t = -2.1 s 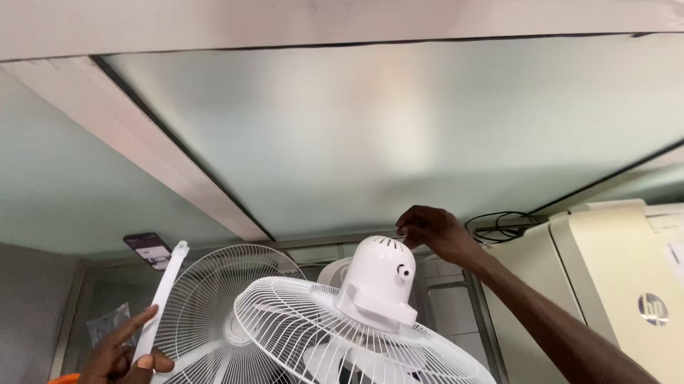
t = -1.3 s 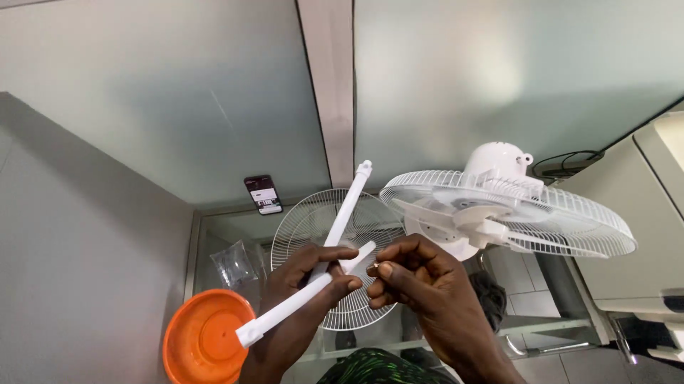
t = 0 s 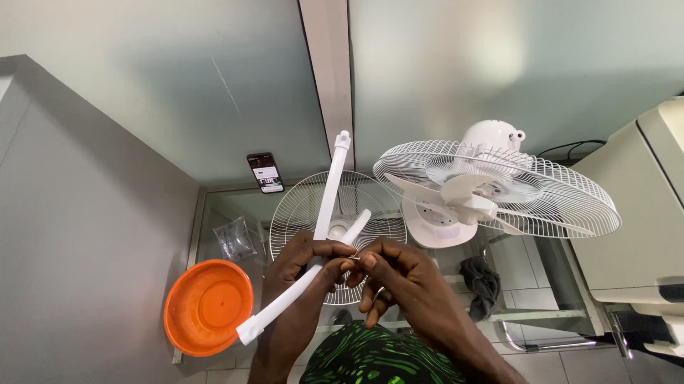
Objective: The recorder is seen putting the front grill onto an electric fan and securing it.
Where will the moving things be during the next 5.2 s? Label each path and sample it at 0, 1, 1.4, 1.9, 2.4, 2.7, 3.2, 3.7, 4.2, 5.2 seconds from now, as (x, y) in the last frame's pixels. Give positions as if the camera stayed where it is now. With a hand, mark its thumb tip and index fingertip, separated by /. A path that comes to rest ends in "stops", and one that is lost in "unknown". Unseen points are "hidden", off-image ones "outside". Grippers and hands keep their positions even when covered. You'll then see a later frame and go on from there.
white plastic grill rim band: (320, 240) (318, 243) (320, 242) (322, 244) (333, 252) (336, 254) (337, 257) (339, 261) (334, 260) (340, 259)
small metal screw: (354, 257) (354, 261) (351, 263) (358, 265) (362, 276) (365, 282) (369, 286) (370, 288) (364, 286) (361, 291)
left hand: (347, 259)/(349, 254) (345, 263)/(349, 255) (347, 266)/(350, 258) (350, 266)/(351, 258) (357, 279)/(358, 268) (357, 282)/(358, 274) (363, 288)/(361, 278) (365, 289)/(363, 279) (359, 286)/(359, 281) (356, 281)/(349, 282)
right hand: (369, 257)/(356, 268) (367, 262)/(355, 268) (364, 261)/(357, 273) (365, 269)/(362, 259) (375, 275)/(367, 282) (379, 278)/(370, 281) (374, 290)/(369, 280) (379, 287)/(368, 285) (377, 285)/(368, 283) (372, 297)/(373, 292)

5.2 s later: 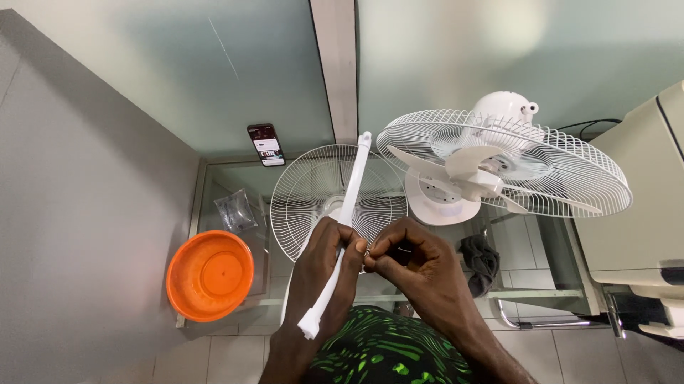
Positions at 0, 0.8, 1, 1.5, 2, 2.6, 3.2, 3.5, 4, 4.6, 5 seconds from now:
white plastic grill rim band: (345, 221) (356, 232) (353, 233) (346, 232) (340, 226) (338, 223) (340, 226) (335, 224) (338, 223) (345, 225) (356, 229)
small metal screw: (367, 253) (365, 255) (364, 255) hidden hidden (365, 246) (370, 249) (368, 248) (363, 246) (363, 239) hidden
left hand: (362, 242)/(355, 244) (359, 239)/(361, 266) (357, 242)/(356, 264) (361, 251)/(369, 243) (359, 247)/(362, 243) (356, 243)/(357, 243) (363, 244)/(360, 244) (356, 241)/(355, 240) (355, 235)/(357, 237) (351, 233)/(362, 249) (355, 236)/(367, 254)
right hand: (377, 260)/(379, 255) (367, 262)/(363, 252) (373, 253)/(369, 252) (376, 248)/(370, 256) (376, 252)/(370, 248) (373, 254)/(369, 252) (369, 261)/(373, 239) (368, 252)/(363, 249) (371, 247)/(368, 244) (367, 246)/(363, 236) (370, 246)/(365, 245)

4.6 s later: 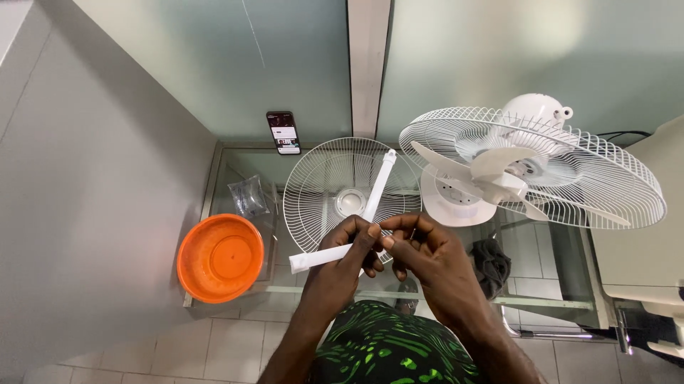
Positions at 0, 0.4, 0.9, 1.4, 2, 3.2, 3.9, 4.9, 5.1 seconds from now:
white plastic grill rim band: (367, 218) (378, 223) (379, 239) (355, 206) (386, 291) (366, 254) (402, 233) stops
small metal screw: (384, 234) hidden hidden hidden hidden hidden hidden (355, 247) (341, 246)
left hand: (373, 226)/(381, 244) (377, 230)/(386, 249) (382, 248)/(379, 256) (329, 237)/(329, 204) (365, 283)/(362, 237) (370, 268)/(372, 233) (371, 260)/(375, 225) (362, 260)/(365, 233) (350, 257)/(353, 232)
right hand: (388, 241)/(383, 231) (390, 241)/(384, 240) (396, 238)/(392, 247) (416, 227)/(410, 230) (436, 227)/(434, 231) (384, 259)/(385, 251) (380, 279)/(375, 250) (383, 279)/(394, 262) (394, 303)/(388, 292)

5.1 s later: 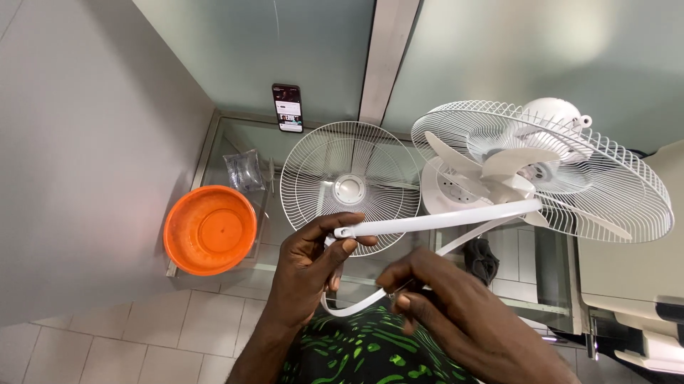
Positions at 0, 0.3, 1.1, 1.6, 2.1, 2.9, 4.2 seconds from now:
white plastic grill rim band: (406, 225) (400, 229) (376, 211) (323, 241) (326, 240) (347, 217) (332, 171)
small metal screw: (345, 231) hidden hidden (366, 248) (360, 225) (332, 151) hidden
left hand: (353, 243)/(359, 218) (345, 244)/(353, 218) (347, 232)/(356, 212) (297, 188)/(320, 174) (289, 182)/(298, 165) (299, 134)/(312, 130) (337, 173)/(327, 159)
right hand: (397, 295)/(390, 283) (378, 272)/(364, 272) (406, 243)/(377, 231) (383, 250)/(371, 242) (375, 224)/(363, 218) (345, 161)/(338, 157) (352, 184)/(358, 186)

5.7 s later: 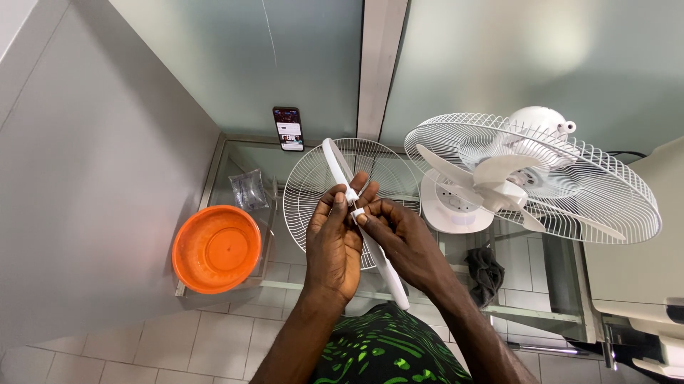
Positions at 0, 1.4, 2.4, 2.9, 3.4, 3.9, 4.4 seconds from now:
white plastic grill rim band: (360, 219) (371, 219) (376, 222) (379, 232) (373, 242) (370, 247) (373, 255)
small metal screw: (355, 207) (370, 213) (366, 236) (366, 247) (368, 249) (371, 248) (378, 255)
left hand: (338, 197)/(345, 187) (370, 229)/(364, 203) (362, 243)/(368, 226) (358, 255)/(370, 238) (360, 263)/(369, 239) (363, 260)/(373, 237) (366, 263)/(380, 243)
right hand: (364, 216)/(361, 225) (380, 219)/(372, 236) (413, 241)/(402, 241) (394, 242)/(386, 237) (390, 245)/(387, 239) (389, 248)/(386, 242) (397, 254)/(397, 247)

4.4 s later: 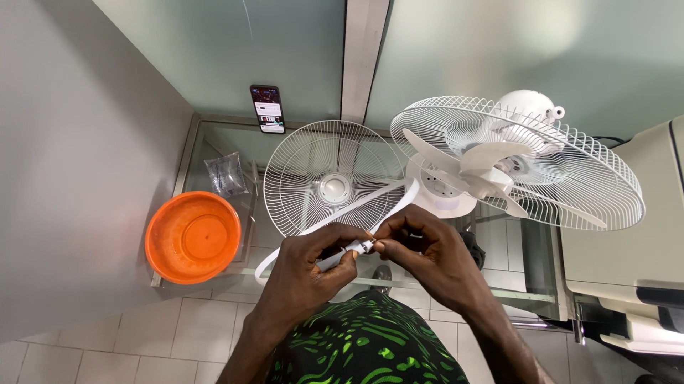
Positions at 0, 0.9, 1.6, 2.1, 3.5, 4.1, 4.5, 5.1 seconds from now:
left hand: (350, 255)/(365, 234) (353, 258)/(362, 240) (351, 259)/(362, 241) (351, 260)/(363, 243) (354, 255)/(364, 240) (351, 251)/(358, 236) (350, 251)/(356, 227) (353, 260)/(352, 240)
right hand: (382, 245)/(382, 237) (380, 250)/(378, 239) (379, 251)/(379, 240) (381, 247)/(379, 234) (380, 249)/(381, 236) (395, 253)/(370, 234) (384, 251)/(370, 227) (376, 255)/(371, 233)

